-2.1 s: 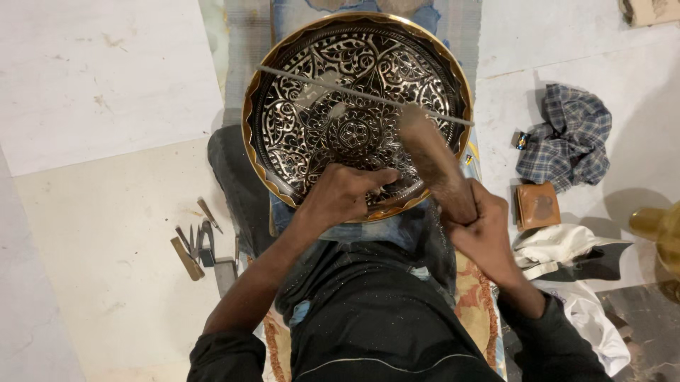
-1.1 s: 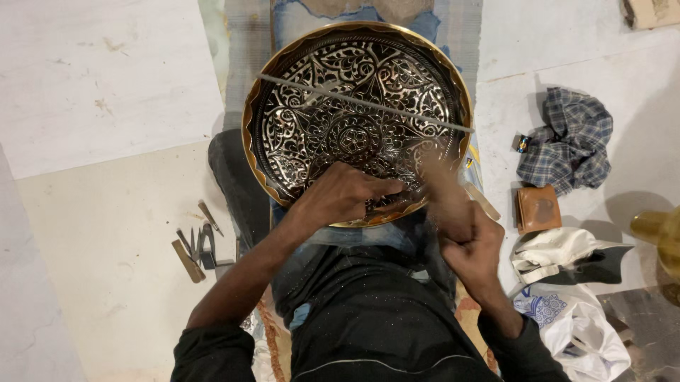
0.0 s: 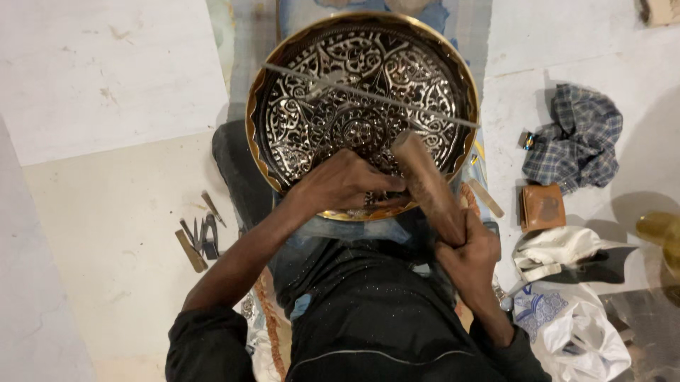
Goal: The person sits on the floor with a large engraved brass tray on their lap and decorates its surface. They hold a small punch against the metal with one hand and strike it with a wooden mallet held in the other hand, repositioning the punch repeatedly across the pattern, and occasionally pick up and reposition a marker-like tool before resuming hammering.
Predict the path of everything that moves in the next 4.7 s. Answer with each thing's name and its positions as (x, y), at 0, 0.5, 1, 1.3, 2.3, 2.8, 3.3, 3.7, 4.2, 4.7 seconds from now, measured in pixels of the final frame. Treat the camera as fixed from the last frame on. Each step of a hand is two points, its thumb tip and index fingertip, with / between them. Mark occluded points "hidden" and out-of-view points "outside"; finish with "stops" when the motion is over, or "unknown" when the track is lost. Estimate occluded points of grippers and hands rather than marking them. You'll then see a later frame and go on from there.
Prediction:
wooden stick mallet: (431, 191) (458, 196) (511, 229) (464, 202) (449, 204) (453, 161) (400, 161) (461, 176) (402, 158) (422, 154)
small dark metal punch: (396, 194) (401, 177) (407, 184) (406, 183) (402, 181) (390, 173) stops
left hand: (378, 187)/(407, 188) (374, 182)/(408, 171) (374, 179)/(422, 175) (371, 178)/(422, 174) (367, 172)/(411, 171) (359, 167)/(393, 166) (385, 189)/(394, 164) (378, 181)/(396, 169) (362, 174)/(396, 169) (357, 176)/(400, 167)
right hand: (439, 239)/(451, 226) (426, 235)/(437, 234) (455, 234)/(467, 231) (469, 230)/(478, 234) (426, 237)/(441, 233) (433, 221)/(451, 211) (436, 216)/(447, 198) (436, 215)/(450, 197) (435, 208)/(446, 196) (441, 219)/(452, 202)

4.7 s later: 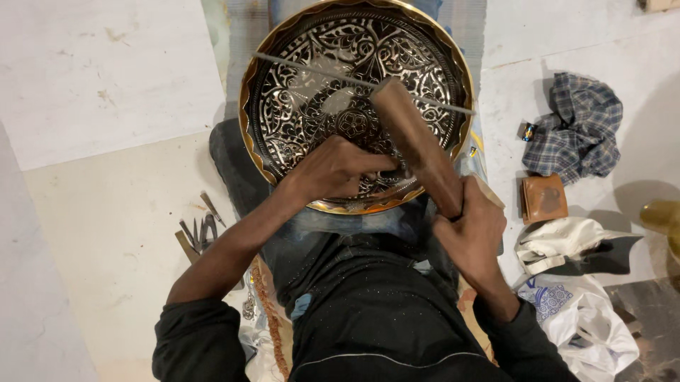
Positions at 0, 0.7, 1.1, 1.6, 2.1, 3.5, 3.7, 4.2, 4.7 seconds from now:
wooden stick mallet: (420, 149) (445, 148) (418, 158) (566, 161) (515, 170) (546, 182) (466, 181) (457, 174) (526, 200)
left hand: (356, 173)/(398, 162) (366, 164)/(411, 157) (364, 169)/(407, 160) (368, 168)/(405, 160) (367, 169)/(405, 159) (359, 167)/(398, 158) (358, 162)/(398, 153) stops
right hand: (441, 214)/(451, 197) (445, 200)/(453, 196) (444, 201)/(453, 193) (455, 198)/(473, 194) (470, 198)/(476, 200) (474, 206)/(482, 211) (486, 212)/(494, 203) (481, 207)/(490, 201) (479, 212)/(489, 208)

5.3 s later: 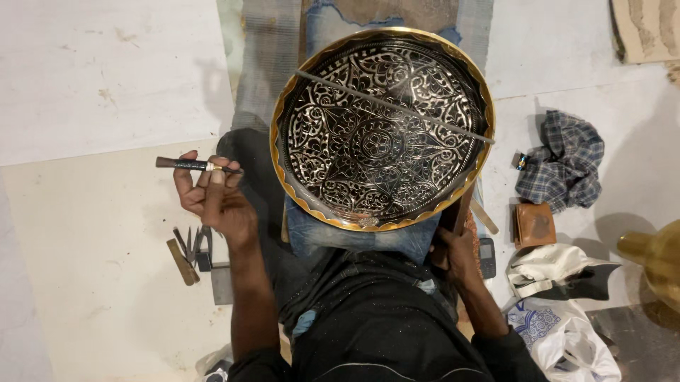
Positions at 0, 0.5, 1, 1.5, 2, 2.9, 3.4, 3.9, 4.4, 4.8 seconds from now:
wooden stick mallet: (459, 212) (467, 219) (465, 214) (465, 198) (449, 199) (489, 200) (451, 189) (485, 204) (494, 216) (504, 221)
small dark metal punch: (198, 166) (231, 155) (231, 153) (219, 161) (352, 151) (394, 179) (394, 180) (396, 182) stops
left hand: (214, 165)/(192, 148) (243, 148)/(230, 133) (242, 144)/(232, 129) (234, 156)/(220, 146) (358, 171)/(365, 144) (365, 176)/(404, 171) (366, 177)/(404, 171) (366, 179)/(406, 176) stops
right hand: (432, 225)/(430, 225) (444, 218)/(446, 204) (443, 214)/(443, 215) (437, 222)/(440, 210) (423, 224)/(429, 221) (460, 219)/(470, 209) (476, 221)/(484, 210) (466, 222)/(474, 214) (462, 228)/(470, 220) (458, 222)/(467, 221)

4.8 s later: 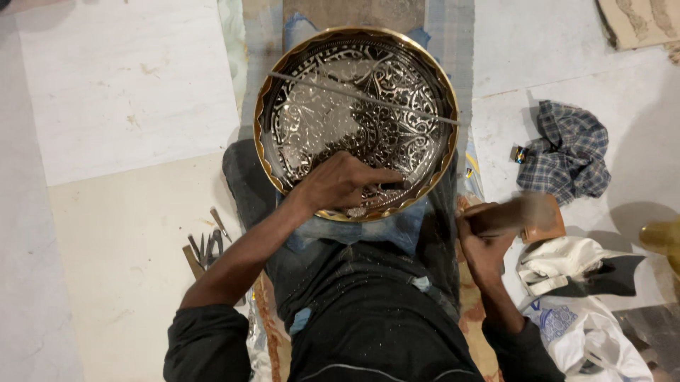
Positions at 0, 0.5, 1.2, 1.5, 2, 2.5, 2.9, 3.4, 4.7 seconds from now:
wooden stick mallet: (508, 215) (464, 212) (440, 209) (443, 208) (526, 244) (519, 256) (479, 249) (425, 171) (423, 145)
small dark metal punch: (393, 185) (395, 188) (398, 191) (402, 195) (403, 197) (402, 199) (379, 168) (386, 181) (381, 168)
left hand: (361, 183)/(402, 175) (369, 190)/(405, 181) (369, 189)/(406, 184) (373, 191)/(409, 188) (380, 193)/(413, 188) (377, 197)/(411, 189) (375, 180)/(391, 161) (362, 183)/(390, 169) (371, 171)/(390, 152)
right hand: (461, 219)/(470, 218) (461, 233)/(471, 226) (438, 241)/(449, 227) (439, 240)/(449, 229) (469, 232)/(476, 232) (466, 230)/(476, 232) (425, 245)/(434, 241) (441, 232)/(449, 207) (425, 233)/(419, 212)

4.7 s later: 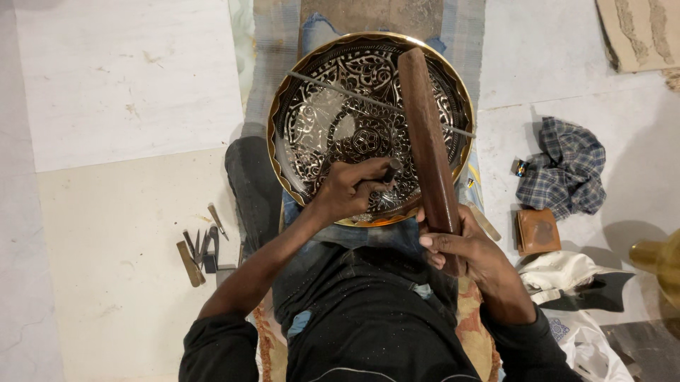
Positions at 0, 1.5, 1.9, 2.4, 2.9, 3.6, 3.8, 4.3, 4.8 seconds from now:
wooden stick mallet: (429, 154) (391, 149) (415, 124) (448, 114) (407, 148) (389, 160) (382, 160) (388, 157) (399, 156)
left hand: (375, 176)/(396, 159) (370, 181)/(398, 163) (368, 186)/(394, 166) (370, 182)/(396, 167) (370, 183)/(393, 164) (369, 187)/(394, 173) (368, 187)/(394, 175) (368, 183)/(395, 170) (366, 183)/(398, 166)
right hand: (426, 241)/(421, 219) (457, 212)/(458, 182) (451, 214)/(456, 172) (453, 209)/(458, 179) (428, 225)/(436, 197) (451, 221)/(454, 189) (448, 221)/(452, 194) (446, 221)/(452, 193) (452, 221)/(458, 191)

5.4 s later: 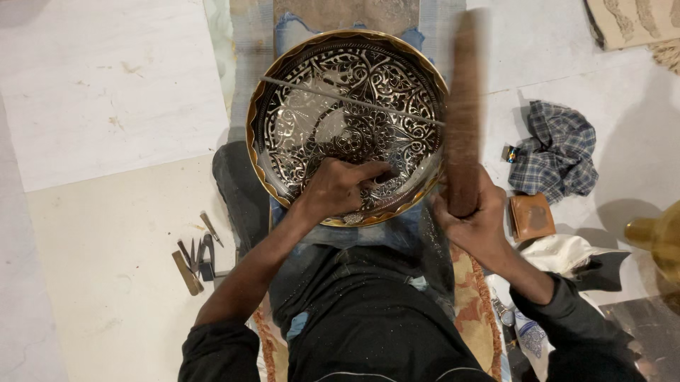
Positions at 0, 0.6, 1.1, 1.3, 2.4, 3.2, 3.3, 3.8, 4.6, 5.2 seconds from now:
wooden stick mallet: (465, 117) (423, 145) (404, 148) (462, 125) (414, 156) (443, 157) (430, 158) (432, 178) (414, 164) (390, 159)
small dark metal punch: (385, 175) (385, 177) (386, 177) (389, 176) (389, 178) (393, 179) (393, 180) (361, 148) (383, 179) hidden
left hand: (359, 180)/(388, 164) (362, 184)/(392, 173) (361, 182)/(395, 166) (363, 178)/(397, 167) (357, 176)/(394, 171) (360, 177)/(396, 174) (358, 179)/(396, 172) (358, 163)/(373, 144) (349, 177)/(385, 170) (349, 179)/(391, 165)
right hand: (442, 205)/(452, 179) (436, 215)/(448, 191) (442, 216)/(454, 192) (436, 205)/(448, 184) (433, 219)/(444, 200) (432, 225)/(442, 206) (432, 224)/(444, 209) (414, 240)/(429, 220) (417, 226)/(430, 206) (437, 217)/(444, 192)

